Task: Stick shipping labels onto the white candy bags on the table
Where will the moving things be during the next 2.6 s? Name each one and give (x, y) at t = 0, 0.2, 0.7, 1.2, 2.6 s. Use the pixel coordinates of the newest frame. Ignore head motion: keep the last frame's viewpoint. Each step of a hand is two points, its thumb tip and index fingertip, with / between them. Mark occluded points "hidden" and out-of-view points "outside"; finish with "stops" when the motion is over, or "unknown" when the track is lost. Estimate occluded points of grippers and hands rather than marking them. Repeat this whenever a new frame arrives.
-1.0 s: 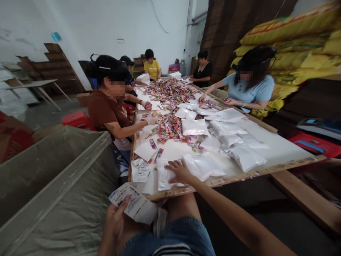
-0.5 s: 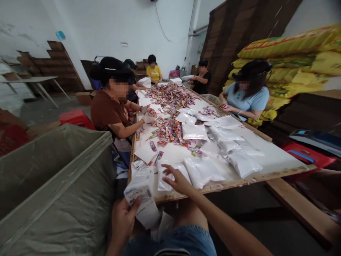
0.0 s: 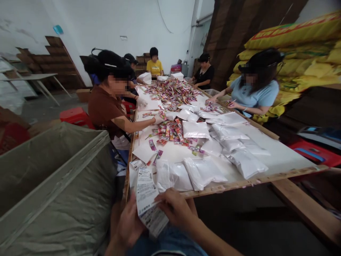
strip of shipping labels: (148, 199) (148, 199) (140, 193) (155, 190) (136, 180)
white candy bag: (247, 164) (247, 164) (247, 164) (247, 164) (254, 147)
shipping label: hidden hidden hidden (156, 189) (197, 169)
left hand: (142, 190)/(155, 193) (141, 186)/(147, 181) (143, 184)/(144, 180) (152, 189)/(155, 188) (141, 188)/(137, 182)
right hand: (159, 204)/(155, 203) (164, 201)/(162, 206) (166, 184)/(166, 164) (167, 196)/(164, 189) (257, 158)/(256, 155)

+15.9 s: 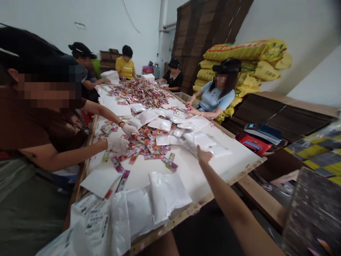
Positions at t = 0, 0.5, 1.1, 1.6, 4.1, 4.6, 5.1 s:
strip of shipping labels: outside outside outside outside outside (103, 242) (114, 230)
white candy bag: (201, 144) (195, 189) stops
shipping label: hidden hidden outside (122, 225) (128, 215) stops
shipping label: hidden hidden hidden hidden (206, 161) (194, 186) (196, 183)
right hand: (195, 147)/(197, 151) (196, 203)/(202, 213) outside (125, 209)/(127, 194) (205, 162)/(204, 164) (184, 178)/(184, 168) (194, 153)/(193, 144)

